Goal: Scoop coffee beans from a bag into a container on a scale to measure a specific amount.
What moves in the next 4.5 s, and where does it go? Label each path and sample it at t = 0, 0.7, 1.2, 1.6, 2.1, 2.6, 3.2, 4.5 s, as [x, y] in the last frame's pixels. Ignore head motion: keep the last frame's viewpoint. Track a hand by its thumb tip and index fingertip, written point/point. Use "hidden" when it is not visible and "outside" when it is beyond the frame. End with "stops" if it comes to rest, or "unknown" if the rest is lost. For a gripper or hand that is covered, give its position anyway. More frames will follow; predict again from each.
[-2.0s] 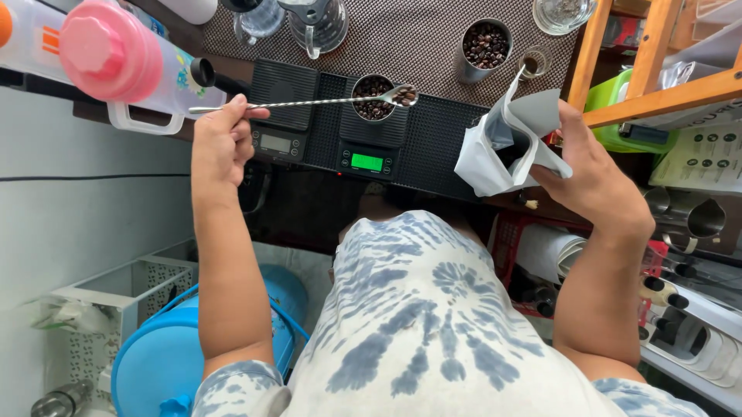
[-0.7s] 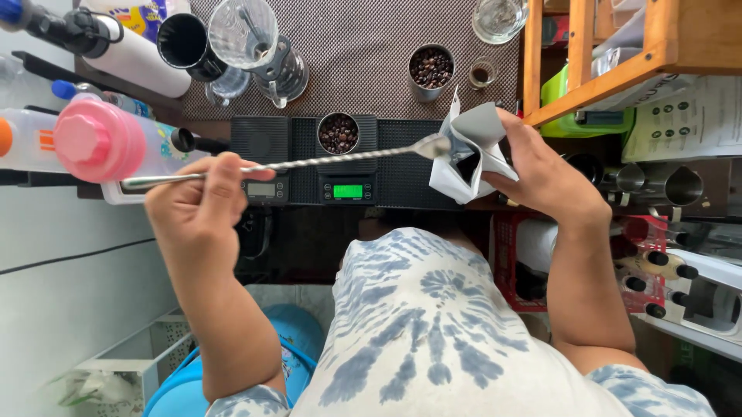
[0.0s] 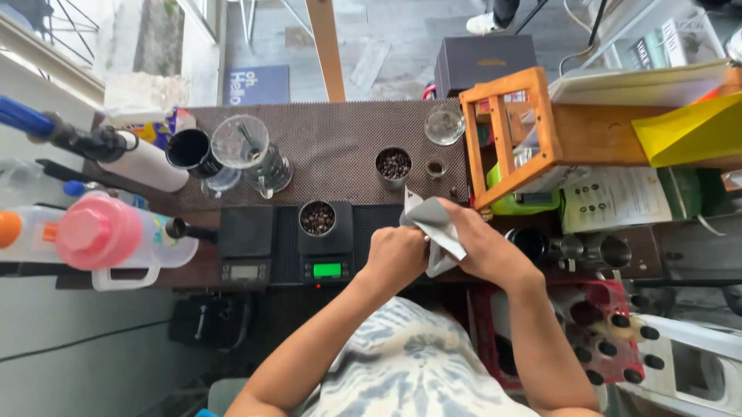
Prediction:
long twisted metal bar spoon: [425, 239] [405, 228] [366, 214] [348, 212] [345, 216] [323, 213] [238, 221] [363, 232]
white coffee bean bag: [434, 234] [435, 228] [434, 225] [434, 227] [438, 222] [428, 218] [427, 219] [421, 229]
left hand: [430, 247]/[421, 249] [415, 224]/[413, 232] [355, 203]/[365, 217] [320, 198]/[334, 210] [296, 202]/[310, 215] [264, 206]/[278, 221] [198, 219]/[217, 231] [354, 227]/[352, 232]
right hand: [450, 248]/[439, 198] [447, 242]/[443, 190] [443, 236]/[443, 188] [445, 238]/[445, 191] [451, 237]/[450, 186] [449, 232]/[449, 182] [446, 231]/[445, 186] [436, 297]/[445, 247]

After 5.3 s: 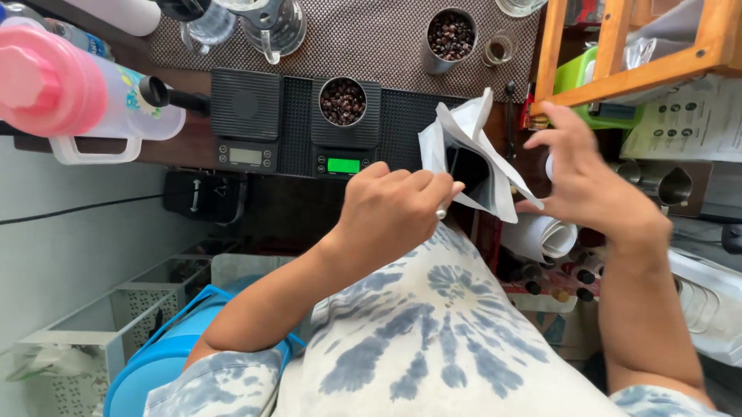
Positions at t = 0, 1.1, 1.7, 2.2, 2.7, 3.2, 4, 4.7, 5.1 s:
long twisted metal bar spoon: [442, 212] [457, 163] [444, 150] [411, 135] [351, 120] [331, 117] [214, 107] [213, 97] [308, 130]
white coffee bean bag: [473, 160] [480, 152] [475, 152] [471, 148] [461, 143] [465, 138] [461, 135] [465, 142] [473, 151]
left hand: [454, 182]/[431, 198] [454, 172]/[442, 175] [453, 166]/[443, 169] [419, 123]/[416, 136] [324, 93]/[340, 114] [262, 87]/[284, 108] [153, 102]/[177, 115] [171, 85]/[190, 100] [236, 118]/[262, 127]
right hand: [521, 207]/[532, 143] [481, 178]/[481, 157] [488, 185]/[479, 145] [486, 178]/[482, 134] [486, 179]/[477, 139] [488, 165]/[477, 138] [489, 161]/[476, 137] [489, 165]/[479, 141] [489, 176]/[485, 145]

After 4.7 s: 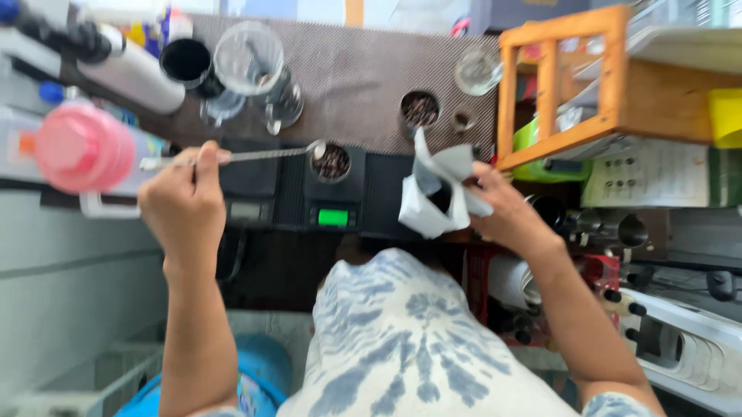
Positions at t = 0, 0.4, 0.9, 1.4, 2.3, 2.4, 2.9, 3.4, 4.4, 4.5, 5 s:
long twisted metal bar spoon: [236, 156] [312, 180] [312, 200] [313, 200] [413, 211] [427, 209] [431, 205] [431, 204] [457, 212] [464, 207] [479, 213]
white coffee bean bag: [441, 189] [443, 196] [443, 196] [444, 195] [445, 200] [444, 200] [447, 197] [475, 193] [441, 196] [441, 204] [437, 196]
left hand: [206, 148]/[218, 159] [258, 171]/[276, 178] [273, 188]/[282, 189] [291, 199]/[303, 199] [409, 203]/[408, 206] [424, 207]/[422, 204] [445, 207]/[439, 199] [446, 208]/[434, 206] [412, 228]/[411, 218] [403, 239]/[405, 232] [420, 244]/[423, 229]
right hand: [465, 209]/[454, 189] [466, 219]/[459, 192] [464, 220]/[457, 194] [466, 223]/[459, 195] [461, 222]/[456, 192] [458, 223]/[452, 193] [458, 222]/[456, 187] [464, 258]/[473, 192] [449, 216]/[453, 207] [457, 212]/[458, 208] [469, 211]/[474, 203]

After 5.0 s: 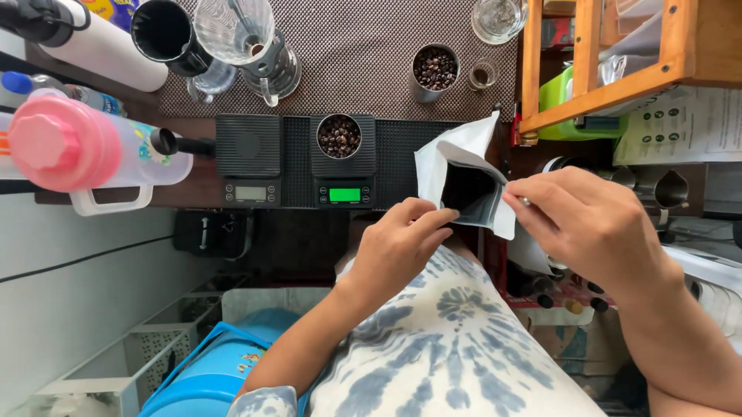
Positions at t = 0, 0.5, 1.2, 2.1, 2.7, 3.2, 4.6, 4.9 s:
long twisted metal bar spoon: [523, 200] [488, 196] [444, 190] [444, 176] [447, 188] [474, 214] [446, 156] [416, 145]
white coffee bean bag: [466, 176] [454, 169] [483, 191] [466, 168] [480, 169] [473, 165] [464, 171] [460, 162]
left hand: [447, 232]/[451, 217] [456, 225]/[451, 203] [472, 200]/[454, 192] [466, 185]/[449, 179] [473, 180]/[463, 163] [489, 201]/[476, 190] [460, 168]/[452, 166] [419, 142]/[415, 144]
right hand: [510, 197]/[516, 188] [464, 194]/[482, 191] [491, 231]/[500, 161] [482, 198]/[488, 186] [504, 197]/[499, 179] [505, 199]/[496, 178] [484, 196]/[481, 167] [481, 194]/[479, 164]

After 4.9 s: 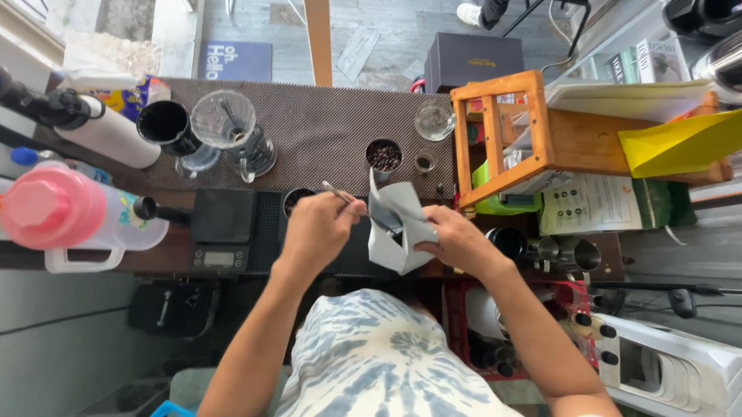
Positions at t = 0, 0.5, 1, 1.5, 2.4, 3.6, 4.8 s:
long twisted metal bar spoon: [359, 208] [315, 204] [308, 204] [280, 208] [211, 201] [216, 206] [393, 210]
left hand: [361, 206]/[359, 209] [295, 192]/[305, 196] [255, 189]/[267, 198] [217, 203]/[228, 211] [186, 190]/[192, 200] [168, 194]/[182, 204] [402, 218]/[399, 217]
right hand: [418, 252]/[413, 227] [425, 251]/[422, 217] [431, 245]/[428, 210] [430, 239]/[422, 213] [433, 242]/[427, 214] [430, 246]/[427, 222] [423, 240]/[422, 223]

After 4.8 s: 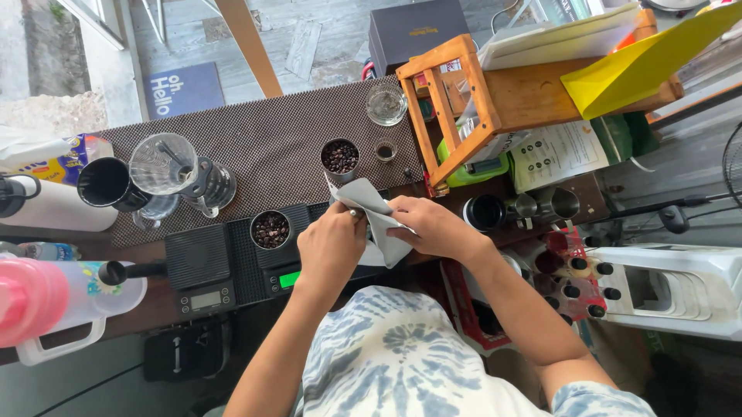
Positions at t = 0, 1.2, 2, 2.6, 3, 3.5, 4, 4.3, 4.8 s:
long twisted metal bar spoon: [354, 214] [326, 223] [274, 211] [265, 216] [186, 240] [162, 241] [166, 238] [158, 245] [234, 237]
left hand: [364, 220]/[361, 220] [316, 206]/[320, 213] [226, 198]/[243, 205] [203, 205]/[219, 215] [124, 242]/[143, 248] [112, 234]/[134, 238] [129, 225]/[147, 233] [106, 244]/[134, 244] [189, 235]/[218, 229]
right hand: [391, 237]/[386, 220] [402, 248]/[383, 209] [397, 253]/[379, 214] stops

